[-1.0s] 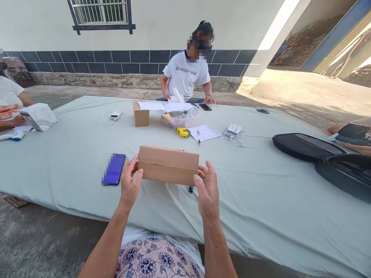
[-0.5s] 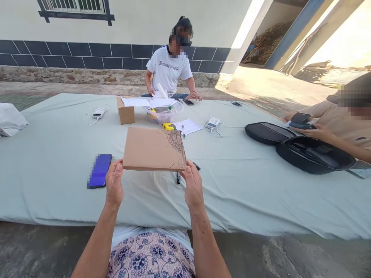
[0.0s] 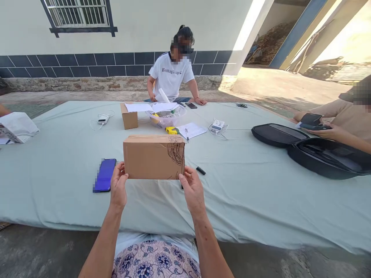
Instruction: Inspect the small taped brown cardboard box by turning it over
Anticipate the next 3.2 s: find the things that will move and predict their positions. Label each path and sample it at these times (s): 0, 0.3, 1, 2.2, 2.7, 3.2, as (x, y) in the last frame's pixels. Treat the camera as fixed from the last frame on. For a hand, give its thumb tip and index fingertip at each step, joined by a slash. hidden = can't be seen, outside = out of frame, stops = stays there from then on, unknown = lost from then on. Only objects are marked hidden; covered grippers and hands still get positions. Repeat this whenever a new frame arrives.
black marker pen: (181, 184) (181, 184) (181, 174) (195, 177) (197, 179) (186, 173)
left hand: (126, 174)/(125, 163) (135, 172)/(131, 165) (133, 175)/(131, 170) (134, 175)/(132, 171) (134, 177)/(131, 171) (103, 174)/(97, 171)

